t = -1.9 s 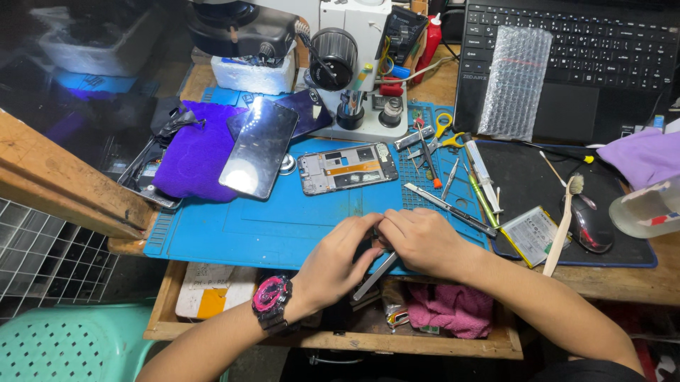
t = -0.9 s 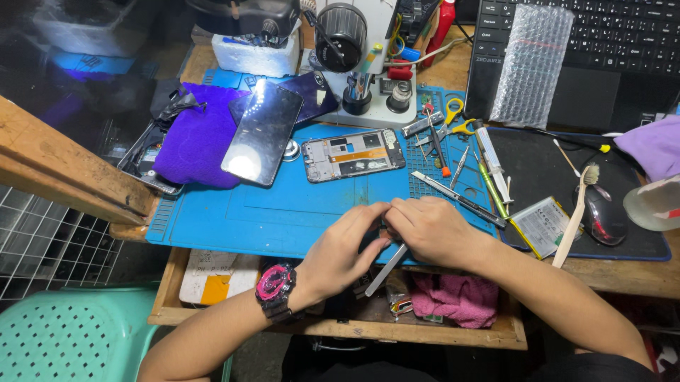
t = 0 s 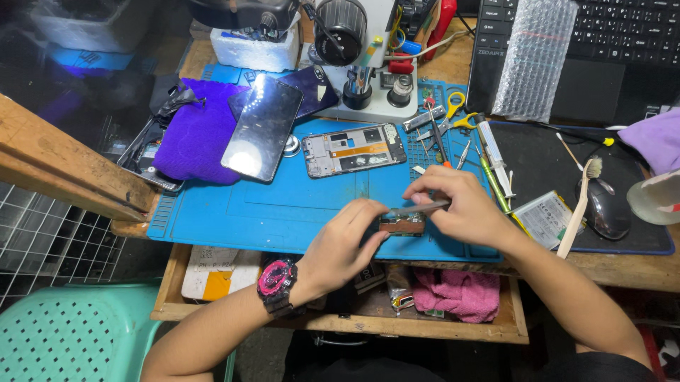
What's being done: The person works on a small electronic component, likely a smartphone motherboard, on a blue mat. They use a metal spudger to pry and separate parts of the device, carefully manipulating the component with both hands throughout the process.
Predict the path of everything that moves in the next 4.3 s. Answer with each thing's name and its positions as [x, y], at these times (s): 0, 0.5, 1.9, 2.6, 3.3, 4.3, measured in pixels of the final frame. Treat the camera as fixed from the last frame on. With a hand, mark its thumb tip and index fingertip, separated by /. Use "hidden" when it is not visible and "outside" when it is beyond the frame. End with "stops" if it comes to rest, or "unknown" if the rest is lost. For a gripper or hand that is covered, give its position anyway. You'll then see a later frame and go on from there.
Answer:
long metal tweezers (prying tool): [423, 207] [419, 199] [457, 216] [456, 190] [452, 181] [459, 194]
left hand: [385, 235]/[386, 210] [385, 236]/[386, 218] [385, 235]/[386, 208] [385, 235]/[385, 209] [385, 234]/[385, 209] [383, 233]/[380, 227]
right hand: [421, 199]/[411, 195] [416, 204]/[422, 202] [414, 218]/[421, 212] [415, 203]/[421, 204] [421, 195]/[424, 198] [422, 206]/[421, 203]

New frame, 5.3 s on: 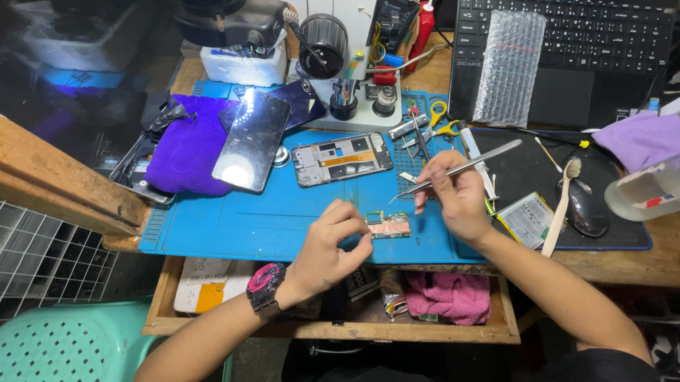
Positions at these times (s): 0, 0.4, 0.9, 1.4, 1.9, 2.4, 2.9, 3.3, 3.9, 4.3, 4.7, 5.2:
long metal tweezers (prying tool): [456, 170] [426, 185] [429, 190] [432, 184] [423, 178] [424, 176] [398, 223] [386, 224] stops
left hand: [369, 239]/[363, 238] [373, 244]/[370, 231] [377, 242]/[371, 201] [375, 241]/[371, 207] [376, 241]/[370, 213] [375, 240]/[368, 216] [378, 240]/[373, 211] [375, 245]/[372, 212] [376, 244]/[372, 215] [379, 244]/[373, 217] stops
right hand: [434, 171]/[429, 176] [404, 191]/[400, 198] [404, 196]/[403, 204] [406, 193]/[403, 201] [407, 181]/[405, 194] [413, 175]/[410, 187] [394, 229]/[389, 218] [398, 228]/[384, 215] [387, 229]/[383, 216] [386, 229]/[384, 217] [386, 230]/[386, 217] [393, 231]/[387, 215]

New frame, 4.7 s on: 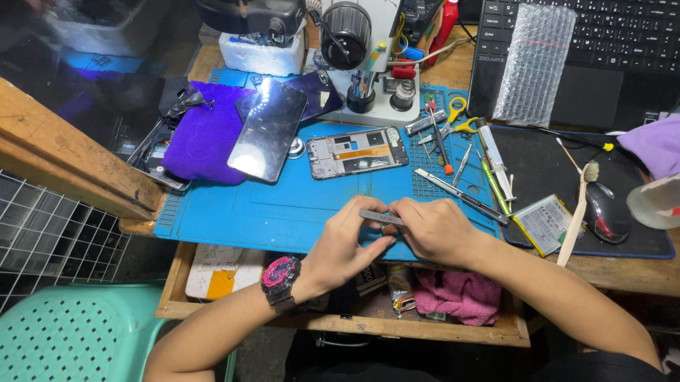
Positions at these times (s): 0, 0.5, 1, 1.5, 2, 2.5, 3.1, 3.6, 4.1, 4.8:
small phone motherboard with copper shield: [390, 227] [390, 227] [393, 217] [391, 217] [392, 217] [393, 216] [399, 214] [407, 212] [415, 234] [416, 237]
long metal tweezers (prying tool): [391, 220] [393, 219] [416, 208] [401, 227] [400, 225] [400, 222] [438, 181] [436, 190] [446, 202] [560, 251]
left hand: [391, 240]/[384, 213] [392, 241]/[387, 212] [386, 233]/[383, 205] [388, 236]/[384, 209] [389, 235]/[384, 211] [391, 238]/[387, 207] [386, 230]/[387, 206] [388, 226]/[388, 197] [397, 254]/[399, 208] [398, 264]/[393, 222]
right hand: [396, 226]/[397, 213] [404, 228]/[399, 212] [407, 221]/[404, 204] [401, 219]/[401, 211] [401, 215]/[402, 209] [404, 217]/[402, 207] [423, 187]/[423, 178] [422, 209]/[425, 211] [442, 225]/[432, 224] [578, 270]/[541, 223]

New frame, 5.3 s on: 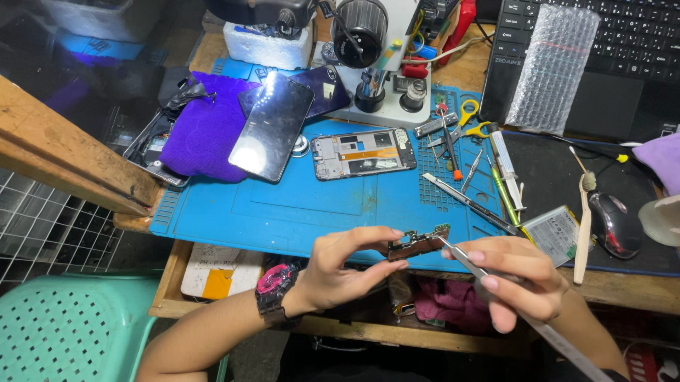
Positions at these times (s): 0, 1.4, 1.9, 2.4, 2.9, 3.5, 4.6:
long metal tweezers (prying tool): [517, 308] [442, 291] [430, 288] [423, 286] [424, 289] [447, 296] [428, 276]
left hand: [399, 268]/[395, 232] [400, 261]/[401, 241] [397, 259]/[403, 244] [394, 267]/[405, 246] [394, 264]/[406, 243] [398, 265]/[408, 240] [400, 255]/[404, 227]
right hand: [508, 329]/[492, 280] [428, 240]/[434, 236] [431, 240]/[431, 234] [425, 233]/[431, 229] [425, 231]/[431, 230] [438, 236]/[437, 238] [427, 226]/[430, 223]

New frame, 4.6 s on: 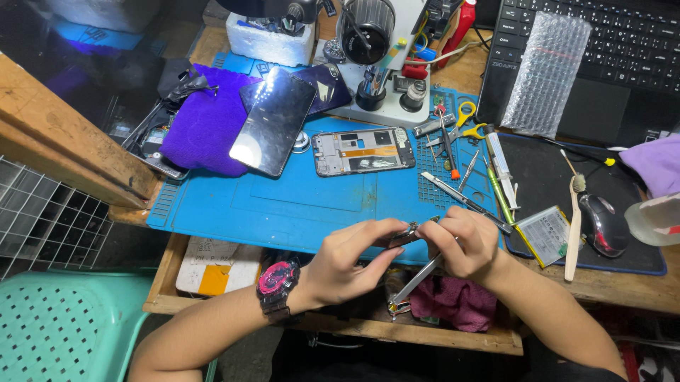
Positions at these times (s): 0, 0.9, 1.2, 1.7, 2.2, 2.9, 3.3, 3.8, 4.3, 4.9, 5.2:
long metal tweezers (prying tool): [423, 274] [427, 281] [429, 281] [431, 282] [428, 285] [471, 231] [473, 242] [426, 267] [419, 268] [414, 277] [432, 281]
left hand: [396, 253]/[401, 225] [393, 257]/[403, 231] [392, 254]/[402, 231] [396, 253]/[405, 230] [390, 246]/[397, 218] [388, 242]/[394, 210] [389, 240]/[395, 208] [390, 243]/[399, 220] [391, 248]/[402, 223] [391, 253]/[401, 227] [393, 246]/[400, 215]
right hand: [423, 225]/[426, 221] [417, 229]/[424, 225] [420, 231]/[425, 225] [419, 232]/[424, 226] [416, 235]/[420, 228] [451, 200]/[456, 195] [437, 213]/[450, 207] [415, 227]/[421, 220] [414, 226]/[421, 218] [417, 225]/[421, 224] [424, 229]/[433, 231]

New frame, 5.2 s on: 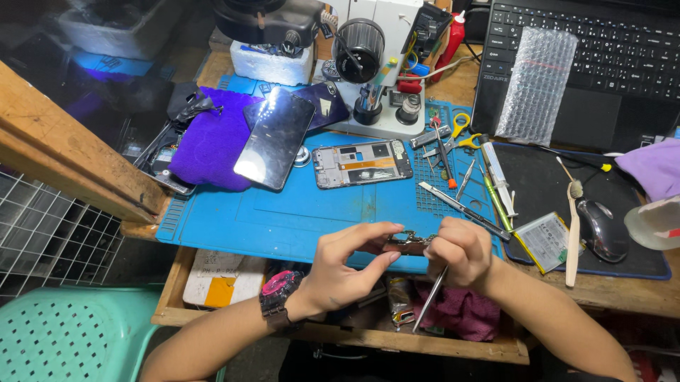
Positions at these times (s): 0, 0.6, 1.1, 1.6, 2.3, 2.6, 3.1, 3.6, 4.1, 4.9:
small phone motherboard with copper shield: [408, 244] [393, 239] [390, 244] [391, 249] [394, 251] [397, 249] [399, 248] [396, 246] [395, 227] [397, 227]
long metal tweezers (prying tool): [435, 290] [430, 272] [414, 281] [412, 290] [416, 294] [420, 296] [428, 294] [444, 291] [457, 240] [443, 215]
left hand: [395, 255]/[400, 225] [388, 238]/[395, 213] [384, 236]/[389, 217] [381, 237]/[377, 227] [386, 236]/[378, 227] [386, 234]/[377, 224] [390, 230]/[378, 220] [386, 228]/[373, 217] [379, 223]/[368, 199] [385, 230]/[377, 207]
right hand: [425, 239]/[434, 240] [415, 244]/[408, 230] [407, 242]/[402, 233] [400, 249]/[399, 240] [400, 245]/[402, 238] [400, 246]/[406, 238] [409, 242]/[412, 236] [423, 237]/[429, 237] [429, 210]/[435, 208] [425, 215]/[419, 205]

